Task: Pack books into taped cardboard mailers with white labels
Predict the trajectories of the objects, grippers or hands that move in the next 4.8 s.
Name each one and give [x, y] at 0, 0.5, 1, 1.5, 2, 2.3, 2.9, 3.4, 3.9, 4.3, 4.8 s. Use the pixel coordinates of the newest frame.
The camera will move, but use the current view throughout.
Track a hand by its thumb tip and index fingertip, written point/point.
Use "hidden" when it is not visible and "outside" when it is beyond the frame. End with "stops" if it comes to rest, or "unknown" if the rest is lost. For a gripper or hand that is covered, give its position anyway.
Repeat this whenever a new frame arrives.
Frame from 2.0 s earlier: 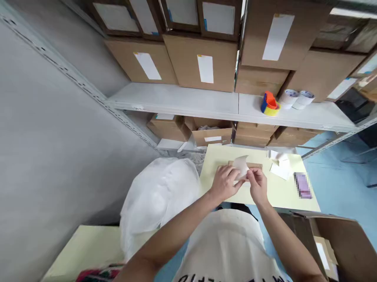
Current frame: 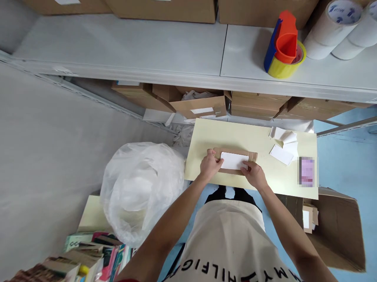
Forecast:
white adhesive label: [234, 161] [235, 158] [238, 155] [240, 149] [239, 152] [236, 156] [297, 205] [324, 228] [313, 208] stops
taped cardboard mailer: [234, 161] [234, 161] [234, 161] [233, 161] [235, 159] [238, 164] [314, 217] [332, 233] [313, 209] stops
left hand: [222, 159]/[217, 152] [231, 167]/[232, 157] [222, 179]/[229, 161] [222, 162]/[222, 150] [220, 163]/[216, 150] [228, 167]/[224, 154] [352, 231]/[337, 208] [369, 248]/[364, 227] [344, 230]/[341, 209] [284, 185]/[280, 176] [265, 182]/[259, 178]
right hand: [242, 167]/[241, 163] [235, 167]/[237, 156] [232, 178]/[236, 163] [244, 170]/[244, 165] [257, 167]/[261, 158] [264, 180]/[264, 171] [376, 278]/[362, 261] outside/[375, 279] [363, 257]/[357, 247] [308, 188]/[304, 183] [296, 173]/[295, 170]

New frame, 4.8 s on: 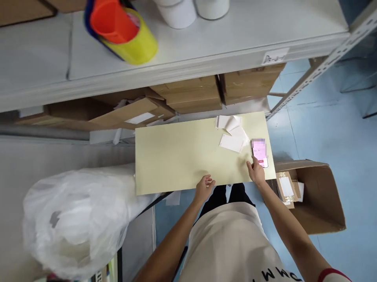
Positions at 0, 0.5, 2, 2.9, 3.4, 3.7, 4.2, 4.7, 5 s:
small pink picture book: hidden outside outside outside outside outside [62, 257] [49, 228] [53, 221]
left hand: [214, 180]/[211, 177] [146, 216]/[148, 209] outside outside outside outside [110, 228]/[139, 209] [103, 213]/[126, 198] [114, 205]/[129, 196]
right hand: [247, 162]/[250, 157] [175, 187]/[176, 182] outside outside outside [102, 267]/[124, 232] [132, 191]/[150, 169] [121, 173]/[145, 160] [115, 174]/[141, 161]

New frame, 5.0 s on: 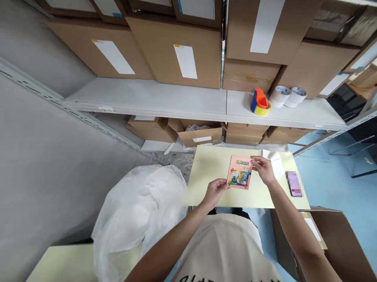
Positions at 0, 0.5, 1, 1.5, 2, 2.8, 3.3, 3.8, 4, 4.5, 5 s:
small pink picture book: [240, 172] [246, 171] [248, 169] [246, 171] [243, 174] [251, 171] [256, 169] [250, 168] [244, 168] [211, 168] [206, 172]
left hand: [231, 185]/[229, 184] [238, 180]/[236, 179] [242, 177]/[239, 179] [237, 182]/[237, 183] [232, 184]/[229, 176] [248, 185]/[246, 180] [253, 175]/[250, 177] [246, 174]/[241, 171] [236, 172]/[232, 167] [206, 177]/[204, 171] [201, 180]/[201, 175]
right hand: [251, 160]/[250, 159] [254, 158]/[251, 157] [257, 157]/[254, 155] [260, 162]/[255, 157] [261, 164]/[252, 158] [260, 161]/[256, 164] [271, 163]/[263, 154] [261, 176]/[255, 166] [252, 174]/[249, 165] [215, 173]/[218, 170] [210, 177]/[212, 173]

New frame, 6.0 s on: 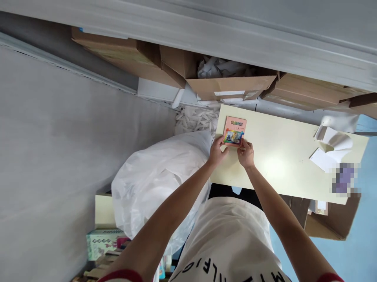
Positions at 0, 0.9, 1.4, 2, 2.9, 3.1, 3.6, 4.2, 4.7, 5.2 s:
orange and blue tape dispenser with yellow tape: outside outside outside [321, 172] [304, 162] [307, 160] [307, 165] stops
left hand: [228, 147]/[226, 137] [320, 147]/[322, 124] outside [328, 187]/[314, 175] [308, 170]/[298, 162] [309, 167]/[300, 159] [291, 180]/[280, 169] [218, 237]/[215, 226] [191, 261]/[186, 243] [171, 227]/[166, 216]
right hand: [239, 149]/[240, 137] outside unknown

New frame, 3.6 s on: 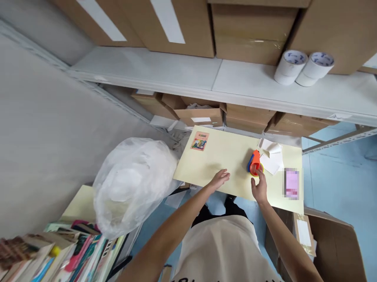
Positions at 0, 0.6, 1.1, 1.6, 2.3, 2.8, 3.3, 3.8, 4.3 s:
white foam wrapping sheet: hidden hidden hidden [123, 186] [107, 184] [82, 197] [41, 224] [74, 233] [162, 203]
left hand: [230, 173]/[228, 169] [156, 222]/[159, 216] [121, 238]/[126, 227] [122, 199]/[122, 193] [109, 194]/[105, 186] [99, 209]/[87, 192] [76, 211]/[81, 208] [98, 231]/[102, 184] [169, 186]/[164, 188]
right hand: [253, 178]/[254, 170] [186, 212]/[185, 208] [150, 208]/[148, 205] [138, 181]/[135, 174] [126, 183]/[127, 179] [90, 196]/[107, 182] [32, 242]/[68, 204] [95, 235]/[122, 225] [178, 226]/[191, 192]

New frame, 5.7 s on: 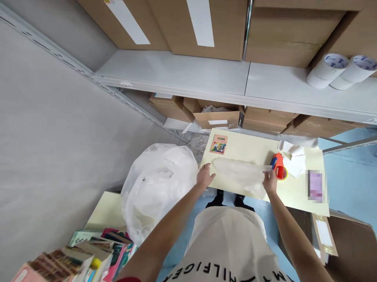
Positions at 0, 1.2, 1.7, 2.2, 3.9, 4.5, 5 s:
small pink picture book: [219, 144] [219, 144] [219, 144] [219, 142] [253, 180] [252, 179] [256, 167]
white foam wrapping sheet: [239, 175] [235, 176] [230, 173] [230, 173] [230, 173] [230, 173] [235, 167]
left hand: [213, 173]/[211, 163] [222, 188]/[221, 169] [217, 157]/[213, 151] [213, 149]/[214, 146] [243, 194]/[249, 183] [243, 196]/[248, 184] [260, 174]/[261, 172]
right hand: [265, 170]/[265, 173] [249, 181]/[250, 168] [229, 158]/[232, 153] unknown

